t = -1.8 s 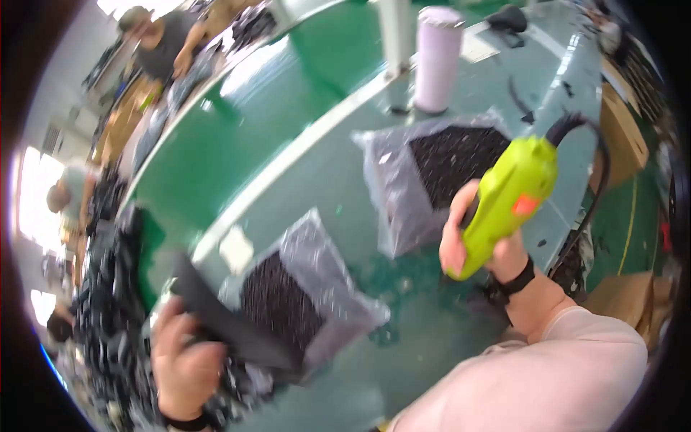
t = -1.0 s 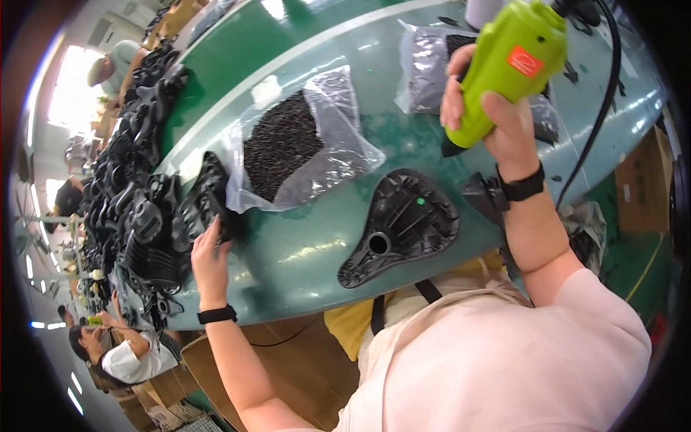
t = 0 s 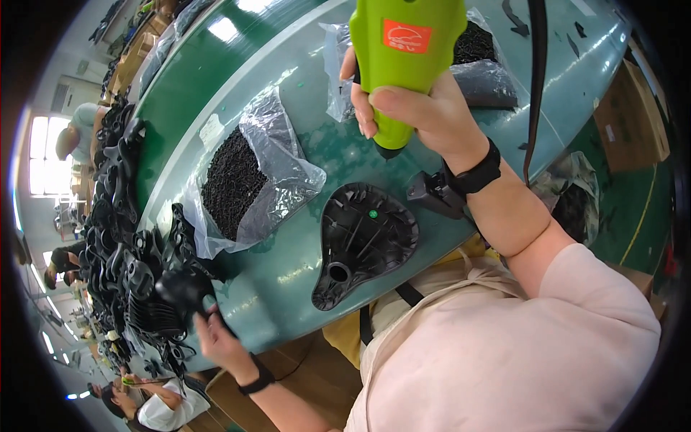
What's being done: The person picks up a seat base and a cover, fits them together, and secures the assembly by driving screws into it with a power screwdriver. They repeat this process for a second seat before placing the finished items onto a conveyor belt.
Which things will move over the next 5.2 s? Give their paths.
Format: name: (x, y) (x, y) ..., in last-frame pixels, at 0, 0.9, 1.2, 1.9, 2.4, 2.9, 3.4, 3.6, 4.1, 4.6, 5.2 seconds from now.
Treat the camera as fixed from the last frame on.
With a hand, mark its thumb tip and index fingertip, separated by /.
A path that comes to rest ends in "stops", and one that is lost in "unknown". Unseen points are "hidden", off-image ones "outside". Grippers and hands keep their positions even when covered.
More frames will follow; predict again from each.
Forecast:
lime green power screwdriver: (404, 54) (403, 65) (402, 75) (416, 77) (394, 171) (392, 179) (391, 176) (393, 176) (522, 62) (493, 90) (555, 171)
black plastic seat cover with socket: (189, 292) (359, 243) (358, 238) (363, 237) (369, 235) (371, 236) (377, 226) stops
small black screw: hidden hidden hidden hidden hidden hidden hidden hidden hidden (229, 196) (365, 272)
left hand: (211, 316)/(199, 307) (320, 270)/(300, 234) (353, 281)/(315, 249) (355, 281)/(317, 250) (372, 275)/(342, 234) (372, 272)/(340, 232) (234, 186)/(228, 178) (250, 190)/(243, 188) (244, 190)/(237, 189) (225, 196)/(224, 194) (351, 263)/(371, 264)
right hand: (368, 103)/(348, 74) (370, 88)/(353, 72) (378, 89)/(358, 76) (397, 44)/(370, 26) (394, 209)/(391, 193) (393, 214)/(390, 181) (391, 212)/(387, 177) (388, 210)/(388, 176) (516, 78)/(463, 40) (457, 123)/(436, 68) unknown

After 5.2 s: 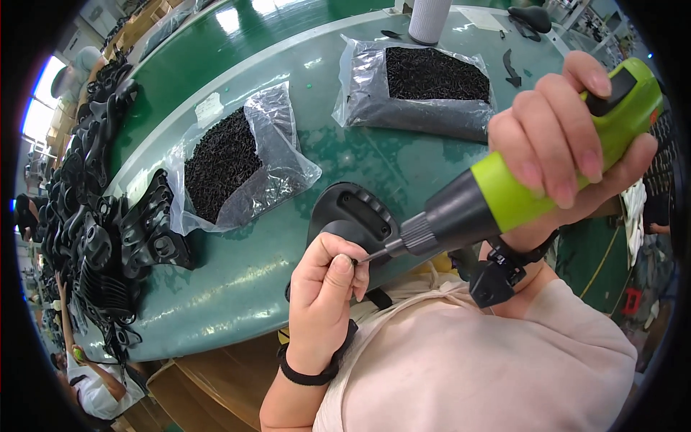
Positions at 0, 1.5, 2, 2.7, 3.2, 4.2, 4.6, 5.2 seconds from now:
lime green power screwdriver: (534, 167) (500, 176) (433, 216) (446, 241) (456, 295) (474, 140) (528, 117) (530, 122)
small black screw: (355, 261) (372, 223) hidden hidden hidden hidden hidden hidden
left hand: (344, 251)/(361, 255) (376, 263)/(361, 216) (382, 261)/(367, 217) (388, 261)/(369, 223) (385, 261)/(374, 224) (223, 188)/(216, 189) (203, 182)/(204, 184) (203, 186)/(208, 195)
right hand: (653, 172)/(611, 93) (568, 243)/(478, 156) (464, 330)/(367, 216) (466, 345)/(382, 274) (435, 325)/(398, 283) (464, 214)/(382, 138) (548, 132)/(460, 102) (534, 107)/(503, 102)

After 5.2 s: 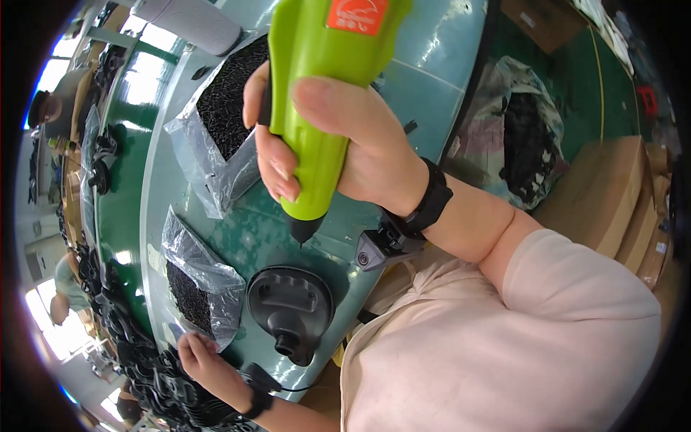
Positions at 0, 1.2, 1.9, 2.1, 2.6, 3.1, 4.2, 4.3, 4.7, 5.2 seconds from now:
lime green power screwdriver: (322, 103) (192, 405) (200, 429) (227, 418) (223, 413) (186, 378) (243, 430) outside (178, 289) (297, 141)
black bicycle seat base: (289, 311) (289, 311) (289, 311) (289, 311) (289, 311) (289, 311) (289, 311) (289, 311) (289, 311) (296, 296)
small black screw: (188, 335) (188, 381) hidden hidden hidden hidden hidden hidden hidden hidden
left hand: (189, 335)/(197, 335) (262, 331)/(230, 314) (327, 322)/(277, 300) (328, 322)/(276, 300) (327, 318)/(275, 297) (327, 318)/(276, 296) (332, 316)/(284, 297) (331, 316)/(283, 298) (328, 320)/(265, 298) (290, 336)/(261, 312)
right hand: (285, 95)/(261, 120) outside/(173, 402) outside/(208, 401) (252, 429)/(238, 381) (254, 425)/(244, 387) (244, 408)/(205, 354) outside/(248, 410) outside/(261, 422) (165, 361)/(144, 239) (287, 214)/(253, 147)

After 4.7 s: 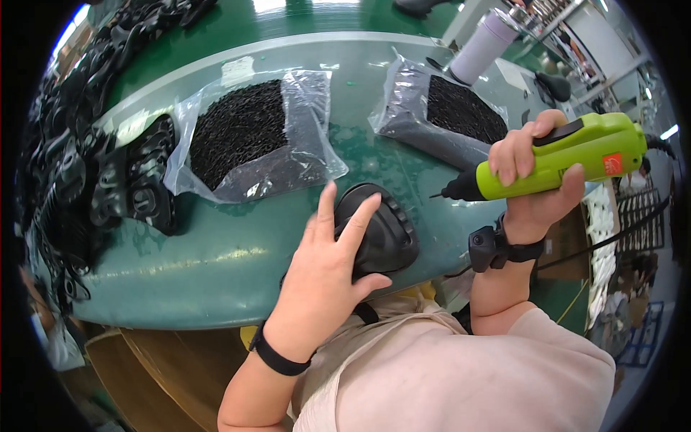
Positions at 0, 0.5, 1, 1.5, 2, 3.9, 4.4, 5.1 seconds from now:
lime green power screwdriver: (556, 159) (563, 181) (558, 179) (559, 183) (565, 251) (548, 230) (541, 275) (492, 358)
black bicycle seat base: (367, 235) (354, 239) (339, 265) (366, 246) (375, 248) stops
black plastic seat cover with socket: (370, 238) (350, 236) (328, 259) (367, 248) (378, 249) stops
left hand: (382, 277)/(378, 208) (333, 260)/(325, 215) (321, 287)/(299, 230) (379, 277)/(373, 223) (395, 273)/(400, 222) (407, 274)/(404, 225) (404, 277)/(402, 227) (405, 270)/(404, 224)
right hand: (593, 177)/(541, 124) (566, 192)/(526, 156) (574, 195)/(520, 151) (589, 193)/(532, 149) (596, 309)/(574, 224) (607, 268)/(549, 201) (551, 353)/(528, 273) (532, 389)/(458, 371)

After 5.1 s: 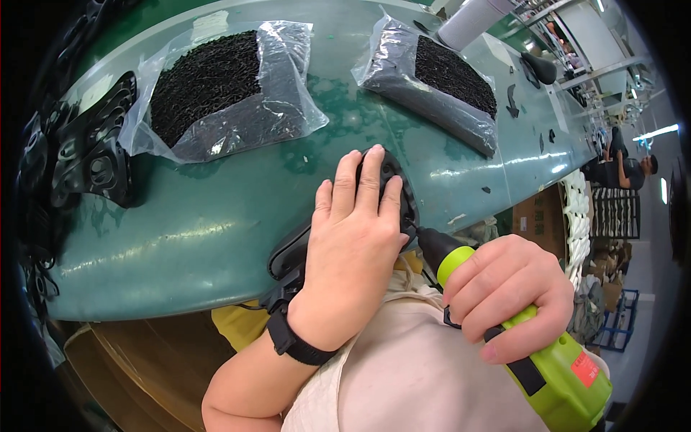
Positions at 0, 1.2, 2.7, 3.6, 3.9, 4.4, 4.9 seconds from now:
lime green power screwdriver: (518, 333) (490, 338) (561, 250) (578, 158) (582, 168) (585, 151) (566, 161)
small black screw: hidden hidden hidden hidden (203, 80) (204, 108) (293, 233)
left hand: (393, 236)/(392, 184) (390, 233)/(391, 181) (399, 241)/(401, 190) (199, 89)/(187, 89) (205, 87)/(195, 86) (201, 111)/(193, 117) (282, 236)/(290, 234)
right hand: (565, 363)/(479, 350) (458, 354)/(458, 349) (572, 330)/(521, 263) (613, 227)/(520, 119) (608, 233)/(513, 123) (648, 198)/(584, 95) (663, 179)/(635, 113)

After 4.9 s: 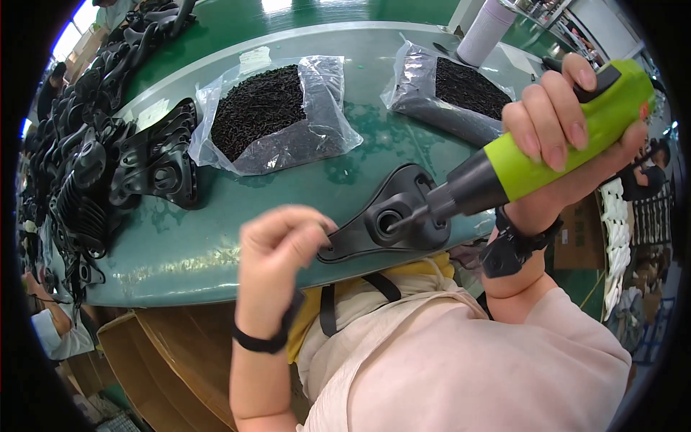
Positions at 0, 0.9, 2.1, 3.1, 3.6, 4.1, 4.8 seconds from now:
lime green power screwdriver: (540, 146) (461, 181) (312, 234) (566, 122) (507, 89) (454, 111) (429, 93)
black bicycle seat base: (395, 218) (385, 223) (376, 233) (401, 204) hidden hidden hidden
black plastic seat cover with socket: (395, 219) (384, 225) (371, 233) (394, 195) hidden hidden hidden
small black screw: (329, 228) (291, 260) hidden hidden hidden hidden hidden
left hand: (320, 230)/(327, 229) (311, 247)/(315, 229) (332, 248)/(336, 230) (369, 257)/(338, 209) (118, 367)/(121, 365) unknown
right hand: (646, 139)/(592, 82) (615, 209)/(474, 111) (430, 360)/(275, 288) (641, 195)/(598, 91) (498, 98)/(455, 70) (442, 128)/(413, 104) (447, 113)/(405, 117)

